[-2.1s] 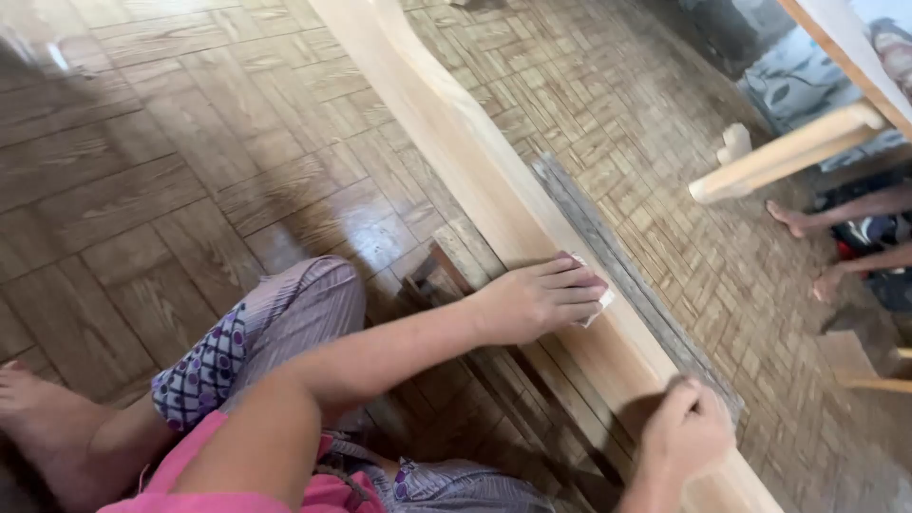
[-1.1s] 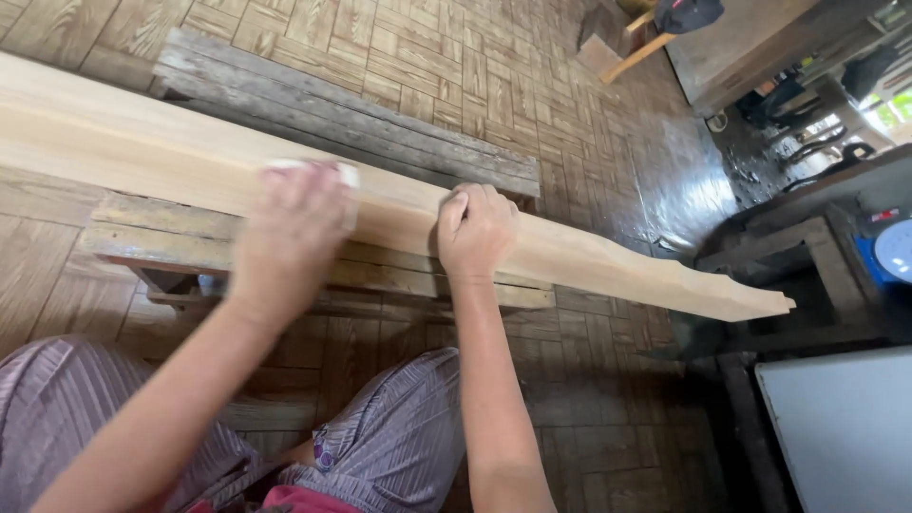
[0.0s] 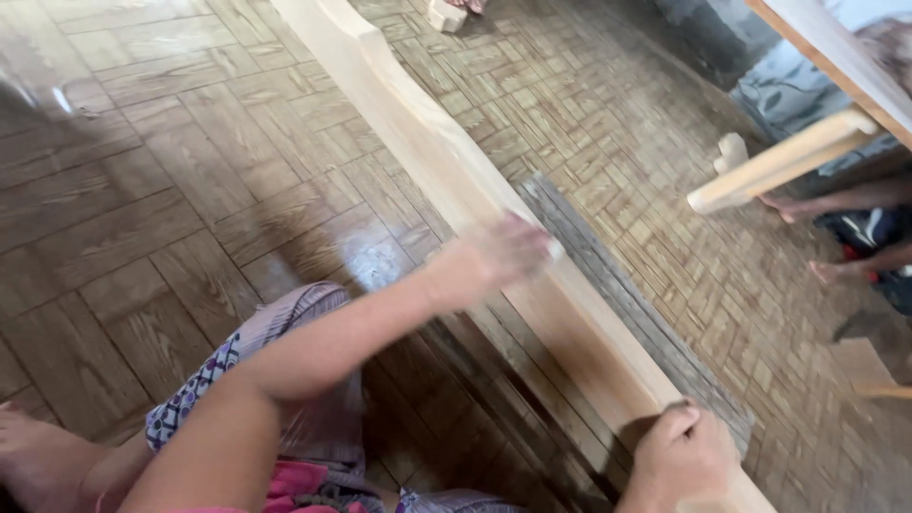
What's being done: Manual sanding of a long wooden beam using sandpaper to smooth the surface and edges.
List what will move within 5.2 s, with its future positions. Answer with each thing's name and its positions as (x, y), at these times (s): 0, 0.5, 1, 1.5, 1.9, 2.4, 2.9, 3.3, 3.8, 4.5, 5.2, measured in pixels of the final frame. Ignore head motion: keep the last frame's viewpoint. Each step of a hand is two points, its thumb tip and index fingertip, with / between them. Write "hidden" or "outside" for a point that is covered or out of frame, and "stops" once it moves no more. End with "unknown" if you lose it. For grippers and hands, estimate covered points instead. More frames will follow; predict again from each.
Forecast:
long carved wooden beam: (577, 331) (572, 323) (596, 354) (571, 320) (576, 322) (568, 305) (575, 312) (590, 333) (592, 338) (587, 327) (590, 339)
folded reddish sandpaper: (539, 242) (391, 84) (616, 310) (414, 74) (403, 58) (641, 338) (648, 342) (647, 373) (738, 478) (578, 322) (675, 398)
left hand: (543, 264)/(557, 261) (402, 96)/(409, 98) (601, 333)/(625, 328) (415, 83)/(417, 85) (424, 78)/(407, 86) (618, 370)/(629, 370) (625, 389)/(650, 373) (544, 209)/(572, 202) (519, 165)/(487, 200) (512, 169)/(487, 191) (511, 167)/(481, 194)
right hand: (699, 412)/(681, 414) (695, 416)/(676, 400) (698, 411)/(683, 398) (699, 413)/(680, 403) (699, 397)/(688, 397) (696, 404)/(683, 413) (641, 374)/(639, 341) (618, 380)/(640, 364) (725, 465)/(741, 471) (563, 328)/(587, 300) (666, 404)/(676, 382)

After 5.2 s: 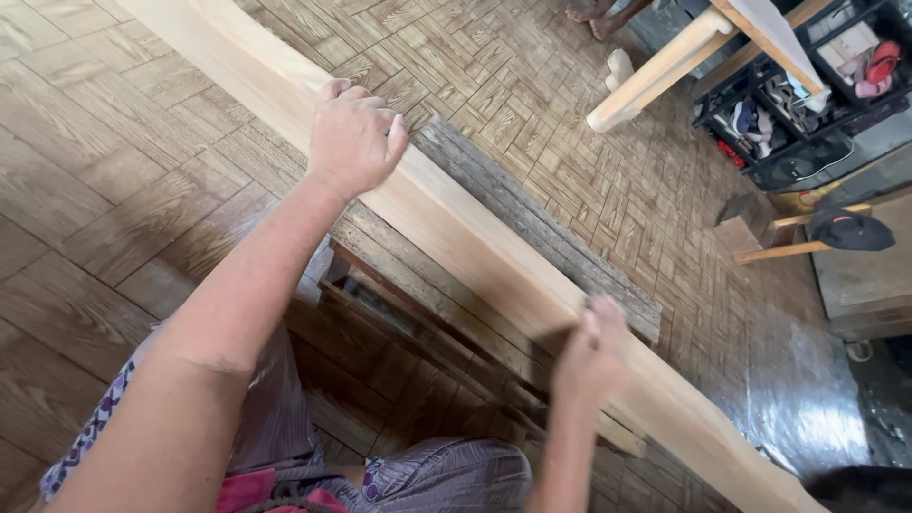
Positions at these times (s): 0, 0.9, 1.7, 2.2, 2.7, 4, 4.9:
long carved wooden beam: (513, 278) (498, 264) (518, 282) (512, 280) (514, 287) (517, 283) (519, 291)
folded reddish sandpaper: (596, 313) hidden (735, 441) (543, 279) (730, 443) (575, 295) (744, 440)
left hand: (401, 117)/(376, 152) (403, 112)/(386, 153) (407, 117)/(396, 153) (399, 118)/(373, 150) (401, 123)/(372, 147) (396, 124)/(373, 144) (384, 118)/(359, 146)

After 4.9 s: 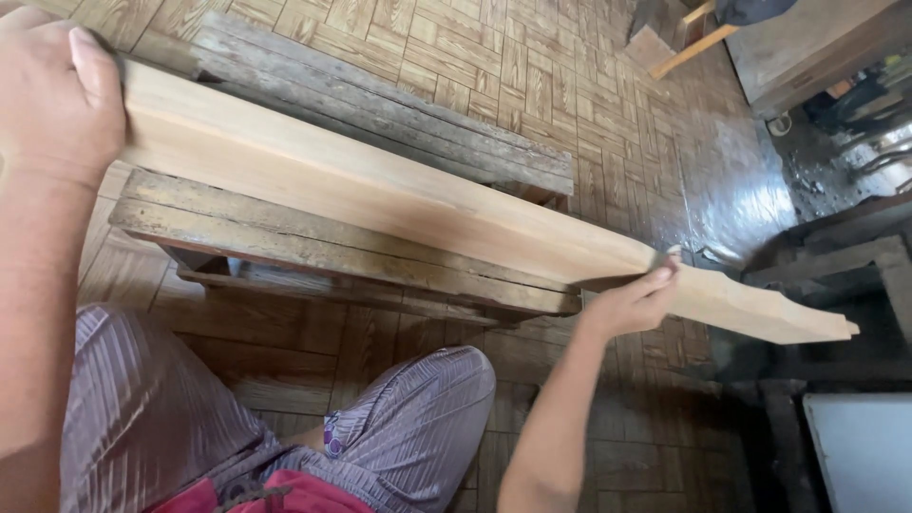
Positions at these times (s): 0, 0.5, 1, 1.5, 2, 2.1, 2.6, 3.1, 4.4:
long carved wooden beam: (399, 197) (383, 192) (355, 191) (348, 209) (374, 206) (374, 190) (381, 185) (419, 199) (422, 212)
folded reddish sandpaper: (667, 262) (450, 201) (579, 219) (319, 133) (267, 131) (107, 86) (229, 131) (159, 65) (623, 247)
left hand: (87, 33)/(83, 88) (88, 37)/(87, 89) (72, 36)/(89, 86) (272, 117)/(290, 99) (247, 128)/(275, 111) (125, 97)/(158, 74) (245, 146)/(248, 124) (197, 62)/(190, 105) (622, 256)/(615, 252)
right hand: (669, 277)/(672, 258) (451, 229)/(437, 208) (577, 229)/(574, 208) (337, 119)/(311, 128) (410, 178)/(415, 155) (417, 186)/(432, 160) (430, 166)/(462, 200) (586, 201)/(582, 201) (633, 237)/(628, 234)

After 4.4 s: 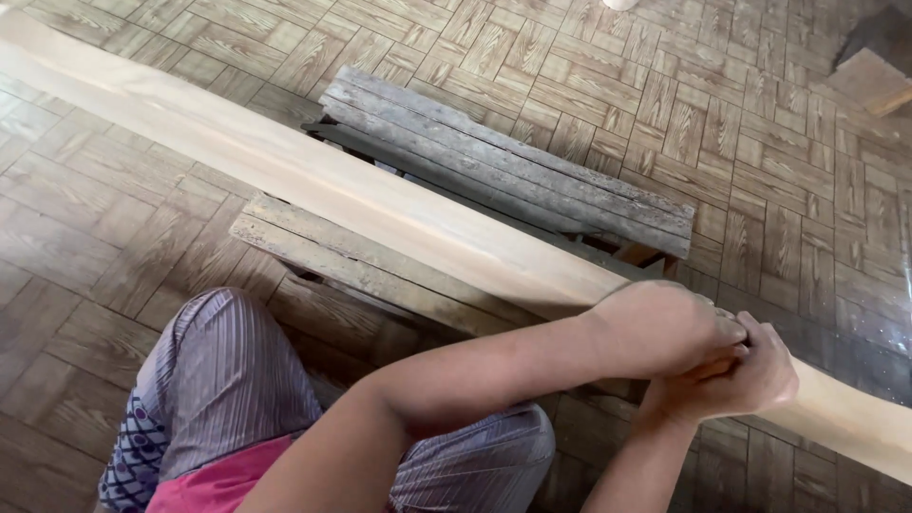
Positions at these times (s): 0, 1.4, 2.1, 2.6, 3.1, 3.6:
long carved wooden beam: (492, 256) (464, 245) (453, 234) (451, 229) (461, 237) (486, 225)
folded reddish sandpaper: (730, 339) (234, 106) (252, 98) (148, 75) (284, 141) (278, 140)
left hand: (724, 351)/(719, 343) (250, 115)/(284, 125) (270, 91)/(265, 122) (158, 75)/(183, 69) (302, 150)/(303, 134) (303, 158)/(311, 142)
right hand: (746, 329)/(740, 323) (571, 257)/(551, 254) (561, 243)/(551, 246) (565, 241)/(558, 274) (568, 253)/(561, 268) (630, 261)/(626, 288)

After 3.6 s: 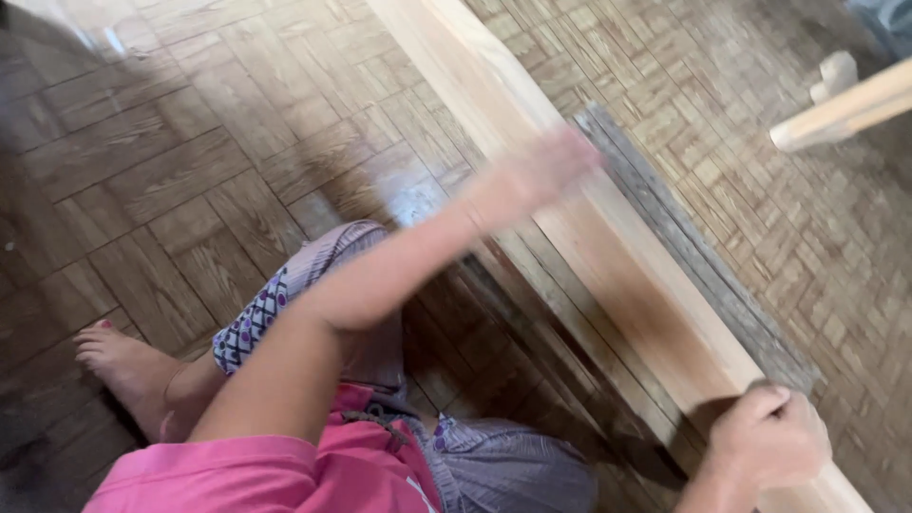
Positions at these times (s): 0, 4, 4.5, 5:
folded reddish sandpaper: (577, 152) (519, 75) (575, 118) (508, 34)
left hand: (583, 176)/(609, 171) (509, 99)/(533, 84) (571, 146)/(584, 118) (503, 55)/(525, 35)

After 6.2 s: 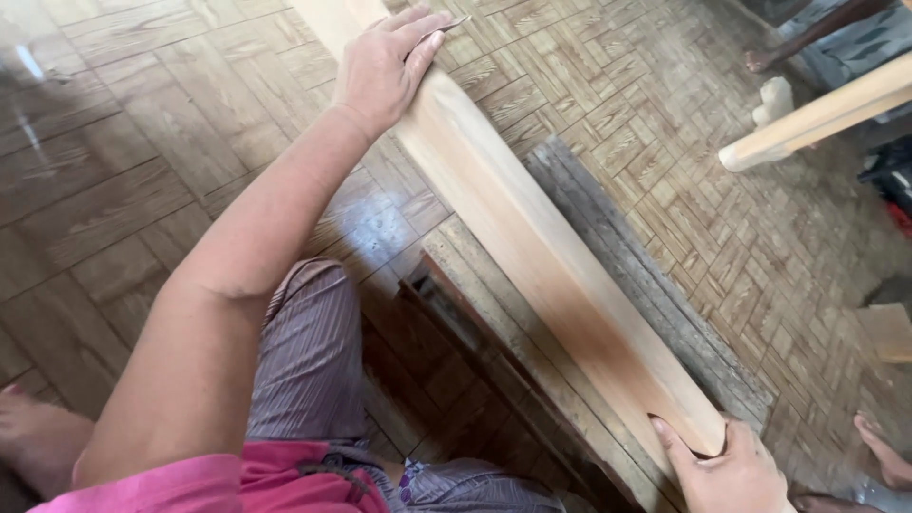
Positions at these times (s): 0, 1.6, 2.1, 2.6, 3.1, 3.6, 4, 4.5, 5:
long carved wooden beam: (591, 313) (628, 347) (624, 363) (635, 367) (633, 366) (646, 376) stops
folded reddish sandpaper: (447, 24) (501, 99) (544, 185) (453, 107) (515, 166) (680, 382) (457, 131) (671, 369) (507, 165)
left hand: (437, 36)/(446, 19) (508, 88)/(495, 120) (555, 205)/(561, 199) (442, 117)/(479, 116) (515, 185)/(541, 173) (653, 417)/(697, 411) (447, 145)/(474, 135) (667, 406)/(673, 390) (495, 176)/(532, 169)

